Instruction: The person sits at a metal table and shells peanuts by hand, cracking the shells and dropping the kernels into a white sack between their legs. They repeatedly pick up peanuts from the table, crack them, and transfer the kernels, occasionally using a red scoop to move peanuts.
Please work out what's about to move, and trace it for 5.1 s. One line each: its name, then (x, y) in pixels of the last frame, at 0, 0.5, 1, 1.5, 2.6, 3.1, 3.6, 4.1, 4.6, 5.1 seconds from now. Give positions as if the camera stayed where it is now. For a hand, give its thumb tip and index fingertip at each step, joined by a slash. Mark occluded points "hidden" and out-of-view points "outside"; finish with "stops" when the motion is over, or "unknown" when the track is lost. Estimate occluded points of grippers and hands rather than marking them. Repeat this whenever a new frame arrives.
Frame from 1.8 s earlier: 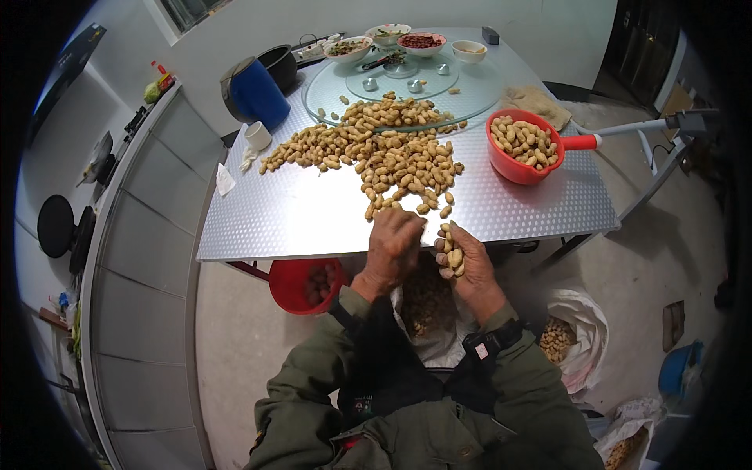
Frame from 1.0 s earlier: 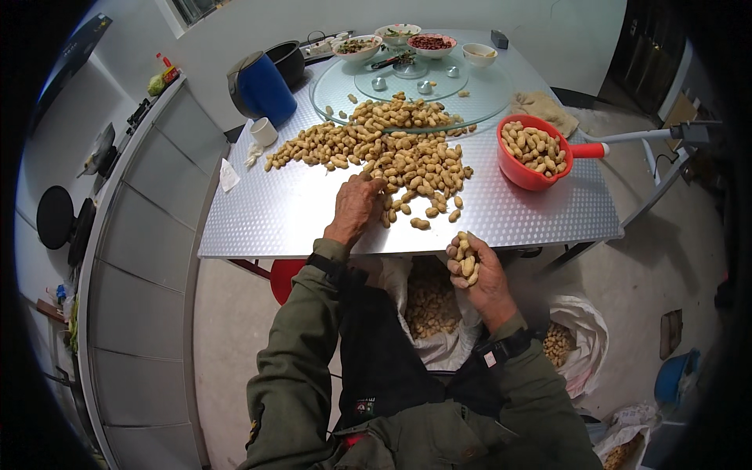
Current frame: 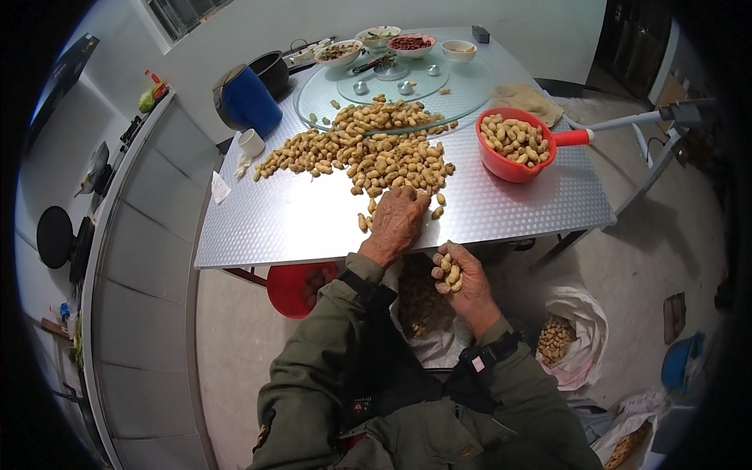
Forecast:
handful of peanuts: (450, 270) (457, 269) (447, 272) (443, 274) (486, 227) (538, 138) (536, 125) hidden hidden hidden
left hand: (415, 211)/(423, 203) (450, 252)/(463, 233) (362, 213)/(362, 201) (382, 206)/(380, 200) (369, 208)/(349, 187) (371, 204)/(352, 183) stops
right hand: (453, 244)/(444, 250) (472, 235)/(443, 234) (455, 243)/(440, 252) (448, 246)/(436, 255) (496, 203)/(481, 206) (538, 98)/(537, 105) (538, 93)/(527, 96) (543, 105)/(530, 106) (519, 109)/(516, 109) (508, 145)/(511, 138)

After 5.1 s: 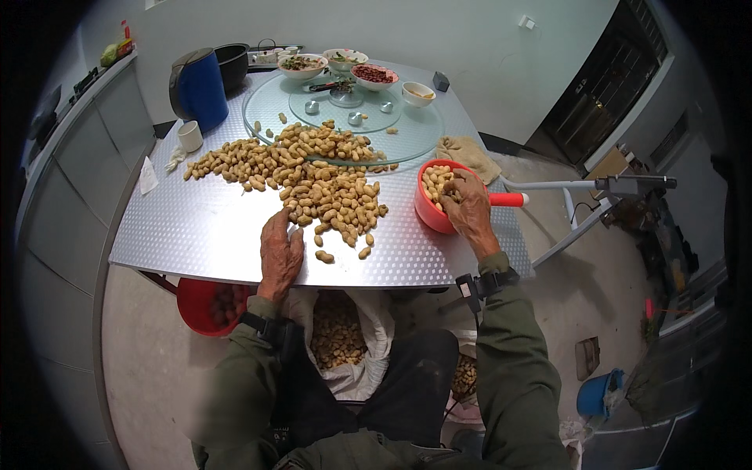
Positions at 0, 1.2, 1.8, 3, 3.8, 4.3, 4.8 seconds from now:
handful of peanuts: hidden hidden hidden (392, 198) (383, 219) (377, 221) (370, 223)
left hand: (298, 231)/(288, 209) (300, 231)/(290, 210) (299, 233)/(289, 210) (293, 231)/(284, 213) (286, 201)/(285, 194) stops
right hand: (444, 197)/(449, 191) (453, 198)/(456, 192) (378, 198)/(379, 190) (402, 195)/(398, 187) (378, 221)/(375, 221) (355, 210)/(363, 210) (370, 201)/(364, 217)

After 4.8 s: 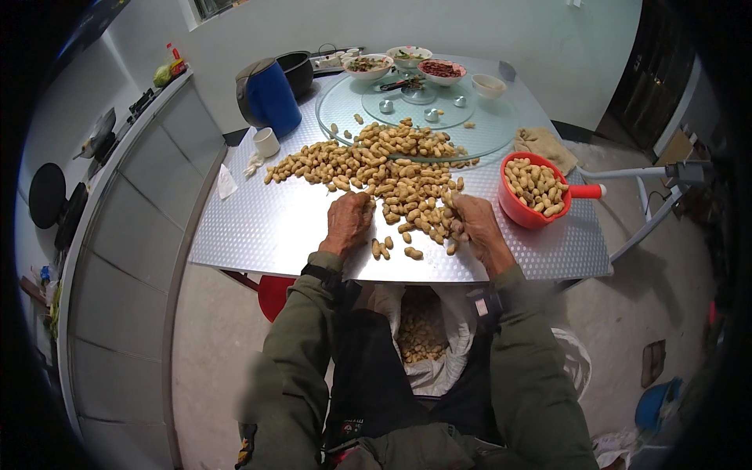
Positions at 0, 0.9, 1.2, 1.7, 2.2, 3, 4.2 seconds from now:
handful of peanuts: (456, 219) (474, 251) (465, 257) (480, 248) (477, 249) (472, 249) (538, 174)
left hand: (371, 205)/(367, 202) (398, 201)/(406, 190) (407, 217)/(412, 203) (430, 214)/(437, 206) (429, 208)/(430, 205) (450, 232)/(447, 218) (392, 250)/(373, 219)
right hand: (454, 197)/(449, 213) (478, 225)/(471, 231) (468, 229)/(459, 239) (474, 222)/(474, 222) (455, 210)/(463, 209) (474, 224)/(461, 230) (534, 162)/(540, 157)

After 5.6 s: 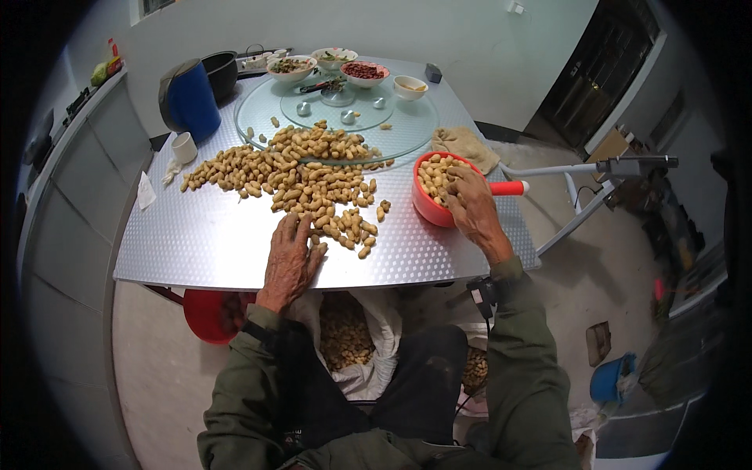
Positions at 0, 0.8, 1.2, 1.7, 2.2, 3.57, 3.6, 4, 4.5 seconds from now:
single peanut in shell: hidden (344, 266) (343, 267) (338, 275) (342, 295) (348, 339) (348, 339) (357, 348) (356, 347)
left hand: (321, 248)/(309, 217) (340, 271)/(341, 259) (338, 272)/(341, 268) (332, 279)/(338, 270) (338, 300)/(341, 290) (320, 315)/(359, 311) (318, 317)/(359, 310) (321, 332)/(369, 323) (325, 331)/(365, 323)
right hand: (445, 195)/(450, 188) (351, 262)/(344, 271) (348, 268)/(344, 273) (345, 279)/(341, 266) (345, 296)/(342, 290) (359, 337)/(338, 340) (359, 338)/(337, 340) (366, 348)/(343, 352) (363, 347)/(342, 350)

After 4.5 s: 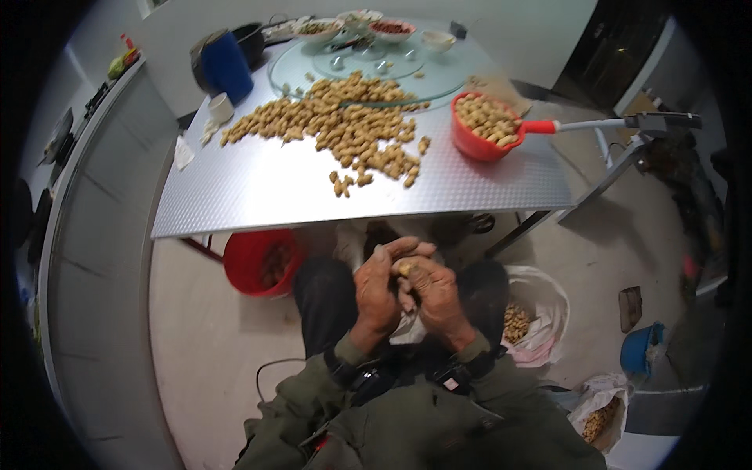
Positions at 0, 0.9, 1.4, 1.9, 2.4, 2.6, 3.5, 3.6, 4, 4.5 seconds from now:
red plastic scoop: (490, 127) (485, 129) (487, 133) (491, 131) (517, 150) (570, 186) (608, 405) (601, 419) (600, 434) (619, 446)
left hand: (375, 249)/(413, 245) (305, 191)/(307, 187) (306, 194)/(308, 190) (306, 196)/(309, 193) (305, 191)/(310, 190) (297, 190)/(299, 186) (291, 173)/(292, 167) (291, 173)/(292, 167) (289, 175)/(289, 167) (274, 173)/(274, 165)
right hand: (413, 266)/(391, 273) (538, 137)/(537, 122) (547, 150)/(546, 141) (534, 173)/(527, 180) (539, 212)/(531, 215) (581, 255)/(572, 255) (595, 452)/(583, 459) (589, 464)/(576, 469) (584, 466)/(577, 468) (605, 441)/(607, 445)

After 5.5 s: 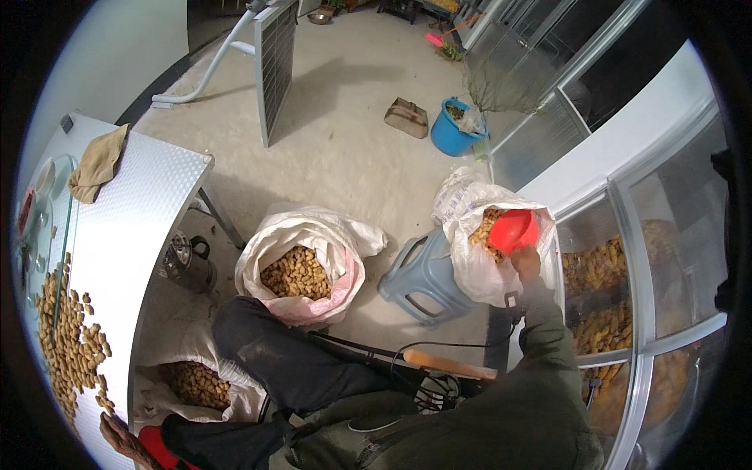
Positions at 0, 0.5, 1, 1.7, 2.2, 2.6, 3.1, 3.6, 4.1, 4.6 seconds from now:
red plastic scoop: (515, 233) (441, 202) (119, 228) (85, 241) stops
right hand: (514, 251)/(519, 255) (498, 243)/(491, 248) (182, 222)/(188, 225) (166, 200)/(175, 214) (334, 349)/(348, 354) (391, 372)/(405, 373) (382, 359)/(396, 361) (374, 355)/(388, 357) (365, 355)/(379, 358) (350, 359)/(364, 362)

